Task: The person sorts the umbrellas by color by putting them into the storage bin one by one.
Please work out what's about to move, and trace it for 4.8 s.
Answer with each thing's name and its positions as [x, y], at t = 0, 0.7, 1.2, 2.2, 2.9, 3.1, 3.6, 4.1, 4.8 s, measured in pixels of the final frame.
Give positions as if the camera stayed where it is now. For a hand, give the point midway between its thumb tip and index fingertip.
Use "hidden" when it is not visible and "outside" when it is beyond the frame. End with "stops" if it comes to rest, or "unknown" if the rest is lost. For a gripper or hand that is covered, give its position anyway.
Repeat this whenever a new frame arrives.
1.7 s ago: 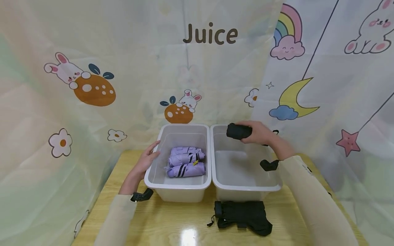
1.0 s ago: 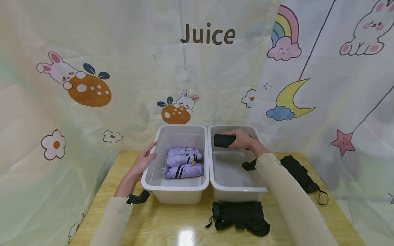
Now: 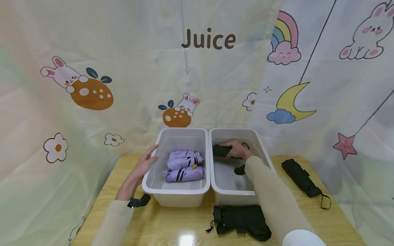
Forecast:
black folded umbrella: [227, 152] [226, 156] [227, 157] [230, 159] stops
right hand: [225, 153] [225, 158] [225, 158] [265, 133] [296, 160] [297, 165] [299, 171] [297, 171] [301, 166]

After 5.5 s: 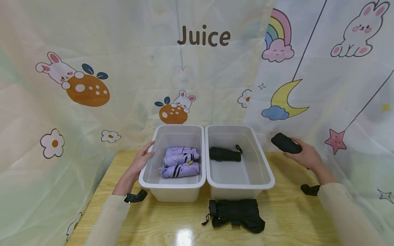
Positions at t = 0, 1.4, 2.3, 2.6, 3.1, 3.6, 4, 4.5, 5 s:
black folded umbrella: [294, 148] [240, 129] [227, 148] [227, 150] [227, 154] [227, 157] [227, 159] [227, 162] [228, 163]
right hand: [290, 146] [236, 129] [224, 147] [224, 151] [223, 156] [223, 158] [223, 160] [225, 161] [224, 153]

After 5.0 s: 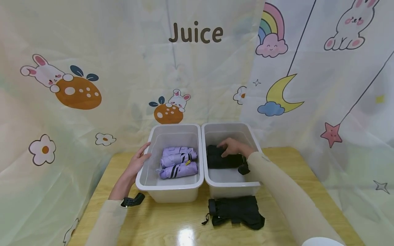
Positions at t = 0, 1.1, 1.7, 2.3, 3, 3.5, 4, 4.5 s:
black umbrella with loose fabric: [236, 210] [236, 210] [236, 210] [235, 212] [236, 216] [234, 219] [239, 207] [241, 165]
right hand: [221, 152] [231, 195] [232, 221] [233, 217] [232, 217] [230, 220] [237, 208] [240, 166]

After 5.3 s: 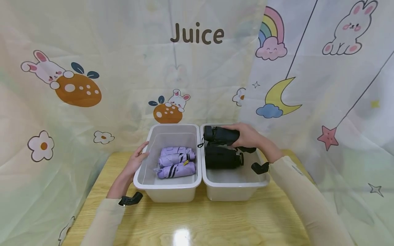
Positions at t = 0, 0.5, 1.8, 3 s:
black umbrella with loose fabric: [228, 137] [226, 138] [223, 146] [223, 148]
right hand: [226, 138] [224, 139] [222, 148] [222, 150]

